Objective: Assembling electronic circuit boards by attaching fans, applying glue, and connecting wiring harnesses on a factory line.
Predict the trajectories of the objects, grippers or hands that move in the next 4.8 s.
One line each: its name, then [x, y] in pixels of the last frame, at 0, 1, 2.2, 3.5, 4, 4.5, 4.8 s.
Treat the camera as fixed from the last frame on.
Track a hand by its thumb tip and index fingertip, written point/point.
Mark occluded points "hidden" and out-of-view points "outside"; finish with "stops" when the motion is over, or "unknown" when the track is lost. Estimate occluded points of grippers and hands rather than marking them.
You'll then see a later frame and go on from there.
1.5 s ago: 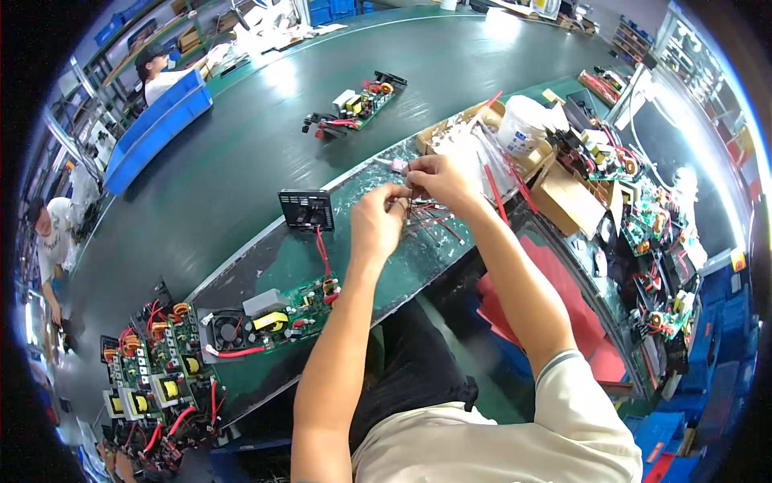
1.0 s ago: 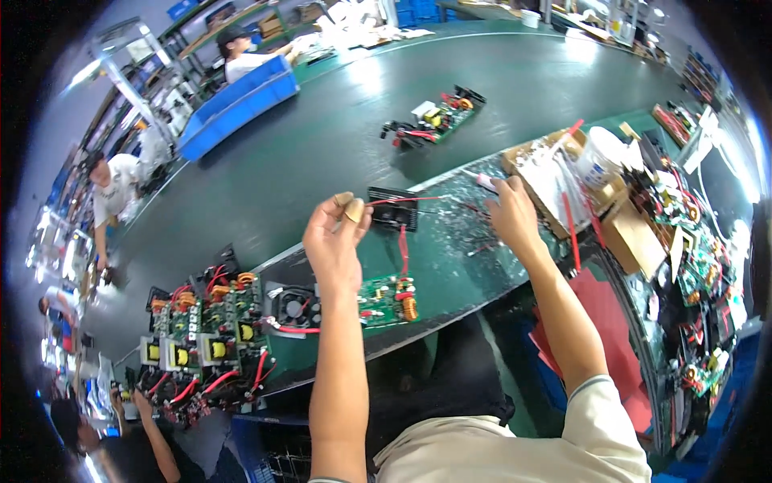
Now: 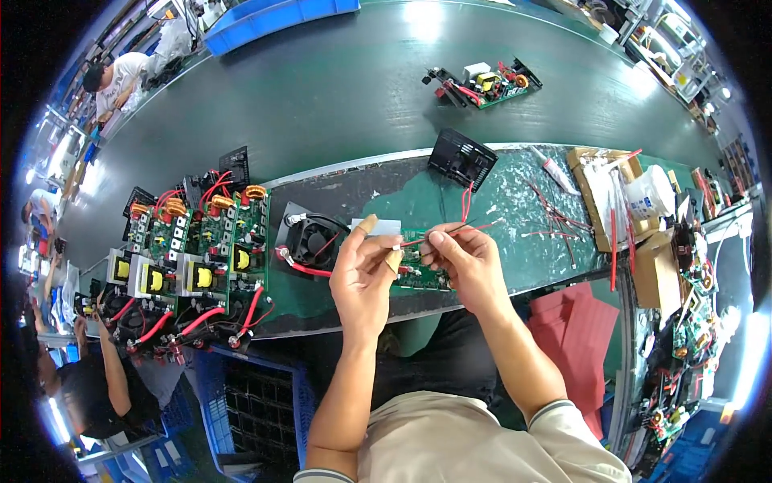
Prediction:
thin red and black wire with white connectors: [449, 233] [425, 250] [420, 253] [419, 261] [410, 251] [440, 241] [430, 238]
left hand: [398, 252]/[372, 216] [412, 311]/[401, 261] [405, 302]/[394, 259] [398, 301]/[394, 261] [400, 297]/[393, 261] [425, 248]/[435, 235] [431, 242]/[433, 229]
right hand: [434, 234]/[428, 234] [413, 252]/[409, 242] [410, 254]/[408, 244] [420, 266]/[407, 242] [414, 257]/[404, 245] [455, 246]/[452, 239] [446, 236]/[443, 239]

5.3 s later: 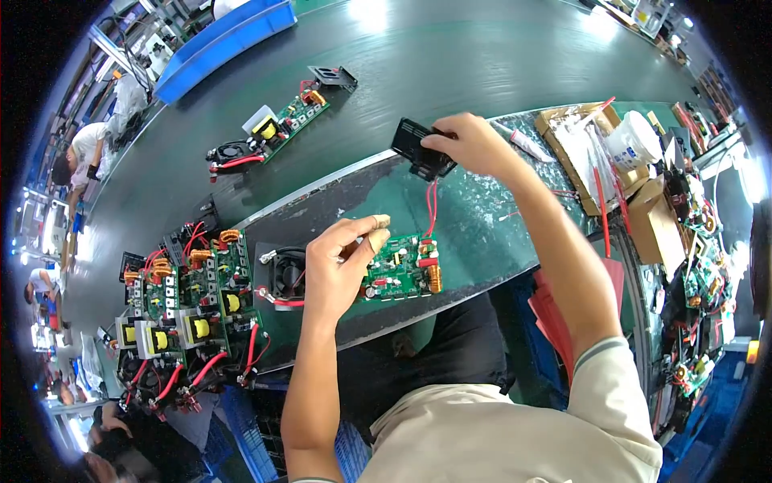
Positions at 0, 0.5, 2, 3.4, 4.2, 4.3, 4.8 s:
thin red and black wire with white connectors: [372, 234] [414, 252] hidden [423, 247] [422, 241] stops
black vented socket panel: [423, 149] [492, 223] [442, 230] [456, 216] [453, 215] [454, 216] [445, 218]
left hand: [384, 237]/[383, 222] [423, 262]/[426, 249] [418, 266]/[418, 264] [419, 251]/[425, 239] [413, 251]/[425, 237] stops
right hand: [426, 148]/[436, 143] [490, 249]/[484, 239] [443, 270]/[448, 236] [452, 242]/[453, 225] [444, 248]/[445, 236] stops

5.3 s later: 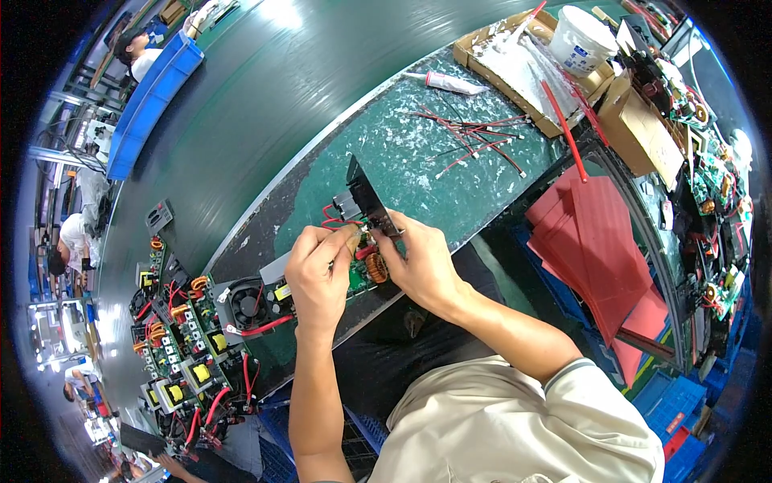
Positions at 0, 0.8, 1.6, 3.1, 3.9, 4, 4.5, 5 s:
thin red and black wire with white connectors: [359, 231] hidden [317, 235] stops
green circuit board with fan on silver plate: [292, 289] [292, 289] [290, 284] [304, 276] [305, 278] [305, 277] [302, 281] [294, 291]
black vented socket panel: [367, 198] [353, 216] [344, 175] stops
red-handled glue brush: [566, 129] [566, 129] [566, 129] [571, 86] [574, 92] [573, 96] [583, 85] [493, 219]
left hand: [347, 246]/[353, 228] [344, 247]/[344, 241] [355, 290]/[296, 247] [333, 294]/[287, 273] [336, 296]/[288, 274] [336, 293]/[288, 272] [339, 299]/[294, 277] [362, 296]/[296, 262]
right hand: [379, 237]/[377, 210] [373, 253]/[369, 217] [376, 279]/[347, 223] [559, 76]/[566, 67] [550, 86]/[545, 74] [549, 88]/[543, 77] [560, 83]/[553, 71] [459, 229]/[445, 207]

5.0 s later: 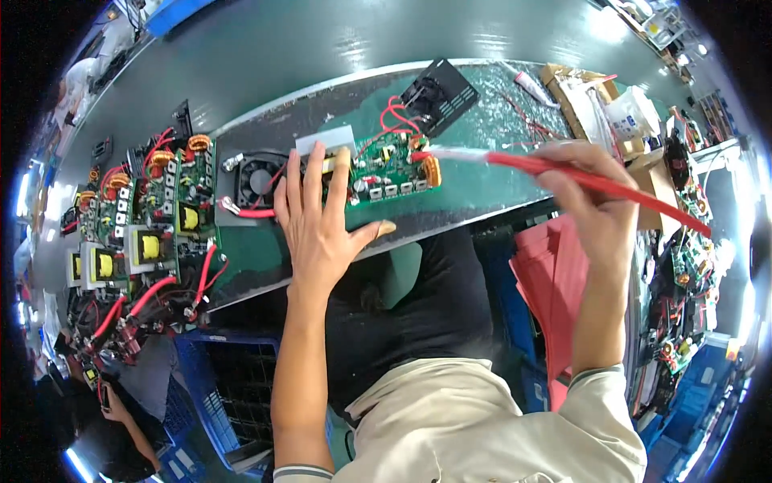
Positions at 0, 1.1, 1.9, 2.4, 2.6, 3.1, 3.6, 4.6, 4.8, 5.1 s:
green circuit board with fan on silver plate: [344, 171] [350, 154] [351, 157] [354, 157] [351, 159] [149, 77] stops
red-handled glue brush: [585, 179] [520, 251] [542, 207] [522, 196] [503, 202] [659, 190] [602, 160] stops
left hand: [384, 226]/[346, 152] [390, 218]/[350, 147] [388, 219]/[351, 149] [390, 221]/[354, 150] [387, 221]/[349, 150] [255, 183]/[210, 134] [271, 106]/[243, 71] [62, 266]/[72, 287] [55, 265]/[67, 281] [56, 261]/[71, 282]
right hand: [546, 180]/[544, 157] [456, 214]/[446, 205] [492, 185]/[483, 171] [443, 199]/[437, 184] [427, 204]/[420, 190] [626, 151]/[629, 137] [622, 164]/[619, 154] [378, 267]/[356, 167] [377, 241]/[346, 163] [403, 243]/[369, 168]

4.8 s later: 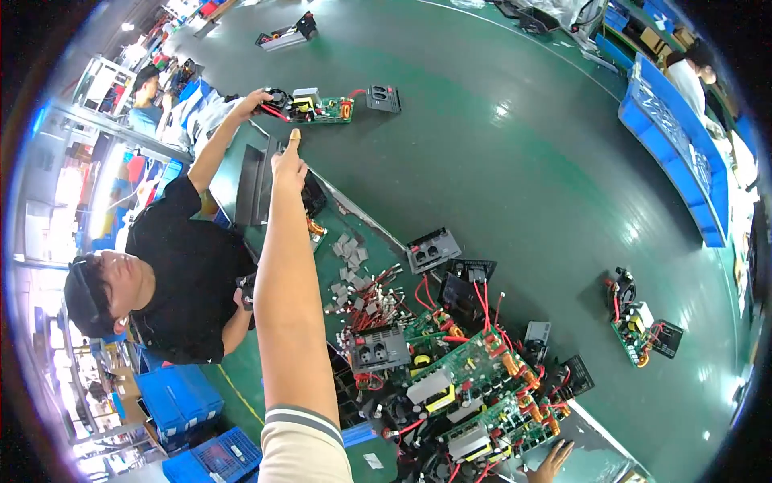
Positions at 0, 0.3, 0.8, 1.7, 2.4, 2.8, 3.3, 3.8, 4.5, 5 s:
green circuit board with fan on black plate: [310, 107] [310, 107] [371, 145] [571, 458] [565, 470] [567, 464] [563, 456] [568, 464] [561, 458] [558, 451]
left hand: [292, 129]/[288, 150] [298, 125]/[288, 148] [359, 145]/[355, 131] outside/[552, 467] [573, 449]/[582, 429] [521, 468]/[528, 452] [564, 446]/[573, 448] [578, 453]/[586, 450] [581, 446]/[589, 446] [598, 445]/[607, 436]
right hand: [526, 462]/[561, 438] [528, 466]/[561, 440] [526, 466]/[560, 444] [626, 463]/[621, 425] outside outside [587, 448]/[589, 443] [596, 449]/[596, 445] [582, 446]/[588, 441] [584, 443]/[586, 438]

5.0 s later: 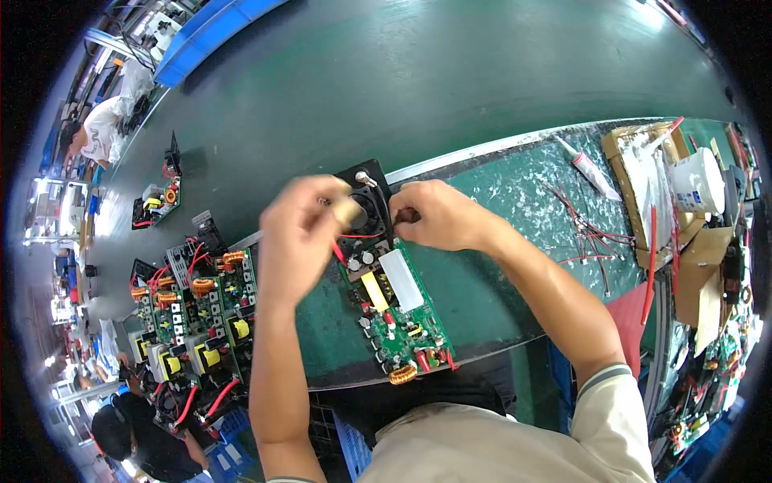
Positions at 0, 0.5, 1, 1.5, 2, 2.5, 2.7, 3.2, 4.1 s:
left hand: [351, 209]/[343, 186] [349, 213]/[329, 177] [349, 244]/[332, 210] [376, 301]/[390, 210] [375, 295]/[383, 225] stops
right hand: [403, 230]/[398, 223] [403, 224]/[405, 219] [402, 234]/[397, 229] [395, 236]/[393, 234] [395, 242]/[392, 239] stops

